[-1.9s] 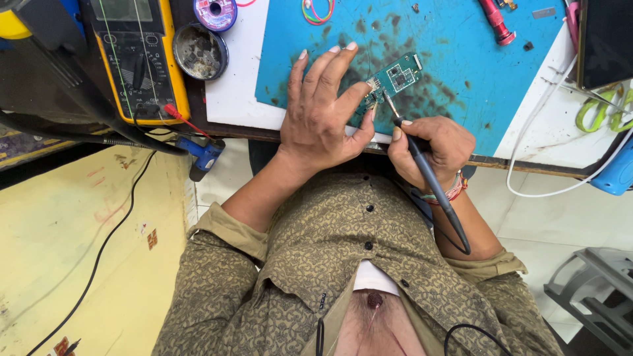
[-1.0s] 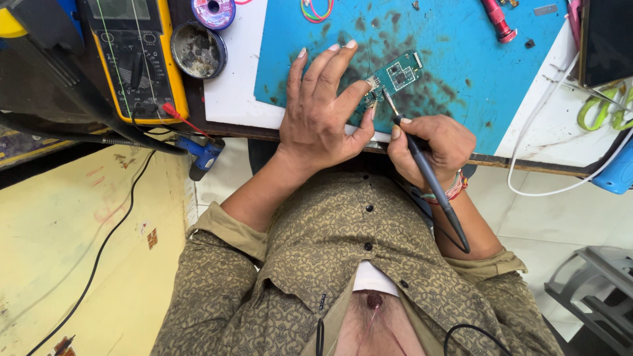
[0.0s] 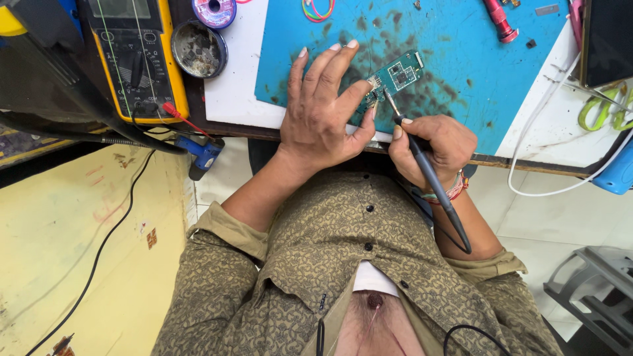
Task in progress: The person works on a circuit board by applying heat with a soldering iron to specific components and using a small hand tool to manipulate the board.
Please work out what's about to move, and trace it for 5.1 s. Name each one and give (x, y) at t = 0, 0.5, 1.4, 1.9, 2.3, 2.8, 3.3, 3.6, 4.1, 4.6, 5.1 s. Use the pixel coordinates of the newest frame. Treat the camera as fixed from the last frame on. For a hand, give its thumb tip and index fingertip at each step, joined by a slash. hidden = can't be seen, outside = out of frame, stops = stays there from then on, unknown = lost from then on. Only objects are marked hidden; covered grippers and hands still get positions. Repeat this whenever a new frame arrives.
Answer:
dark grey soldering iron: (424, 166) (423, 170) (423, 166) (424, 167) (424, 167) (424, 167) (425, 167) (428, 170) (425, 166) (423, 172) (438, 181)
green circuit board: (393, 78) (393, 78) (393, 76) (393, 77) (393, 77) (394, 76) (394, 77) (394, 77) (381, 77) (383, 85) (401, 98)
left hand: (372, 111)/(364, 86) (372, 109)/(365, 83) (372, 108)/(364, 84) (372, 108)/(363, 86) (372, 109)/(364, 85) (371, 109)/(365, 85) (373, 109)/(364, 86) (370, 109)/(365, 84) (363, 113)/(357, 86) (365, 118)/(356, 82) (377, 119)/(380, 85)
right hand: (401, 127)/(409, 125) (399, 129)/(411, 126) (396, 127)/(407, 125) (397, 128)/(408, 126) (397, 128)/(408, 126) (397, 127)/(408, 125) (398, 127)/(409, 125) (399, 129)/(409, 126) (392, 126)/(404, 126) (394, 133)/(406, 133) (418, 133)/(431, 132)

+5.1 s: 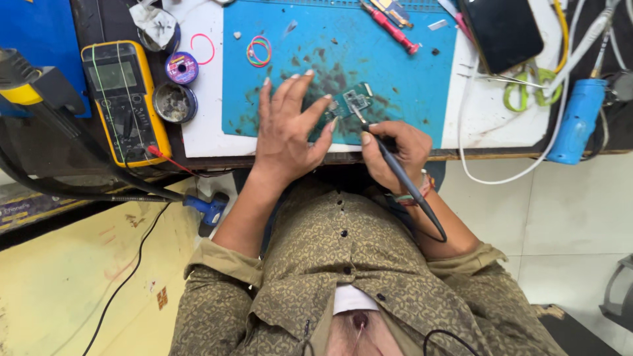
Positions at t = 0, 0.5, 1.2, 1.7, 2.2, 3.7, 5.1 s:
dark grey soldering iron: (394, 165) (393, 154) (392, 150) (391, 148) (392, 154) (393, 153) (386, 154)
green circuit board: (346, 103) (352, 88) stops
left hand: (331, 124)/(326, 95) (337, 114)/(327, 89) (338, 115)/(331, 89) (336, 115)/(330, 89) (337, 115)/(330, 91) (338, 115)/(331, 93) (335, 110)/(331, 83)
right hand: (366, 128)/(376, 124) (365, 123)/(374, 119) (366, 117)/(373, 113) (366, 117)/(373, 111) (368, 125)/(374, 121) (367, 125)/(373, 121) (363, 126)/(368, 121)

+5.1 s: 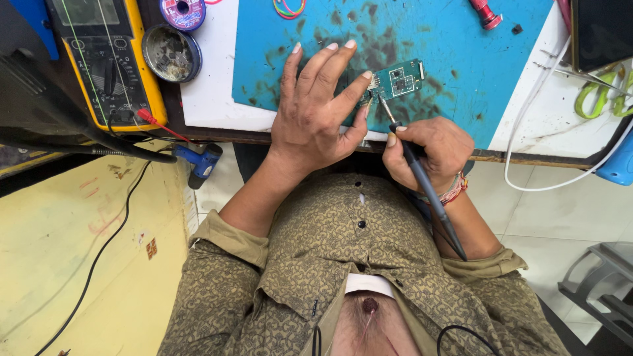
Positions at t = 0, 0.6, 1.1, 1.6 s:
dark grey soldering iron: (418, 171) (419, 172) (502, 69) hidden
left hand: (366, 109)/(367, 75) (365, 109)/(367, 76) (364, 109)/(366, 75) (358, 99)/(349, 68)
right hand: (395, 133)/(405, 131) (396, 133)/(405, 132) (514, 28)/(513, 14) unknown

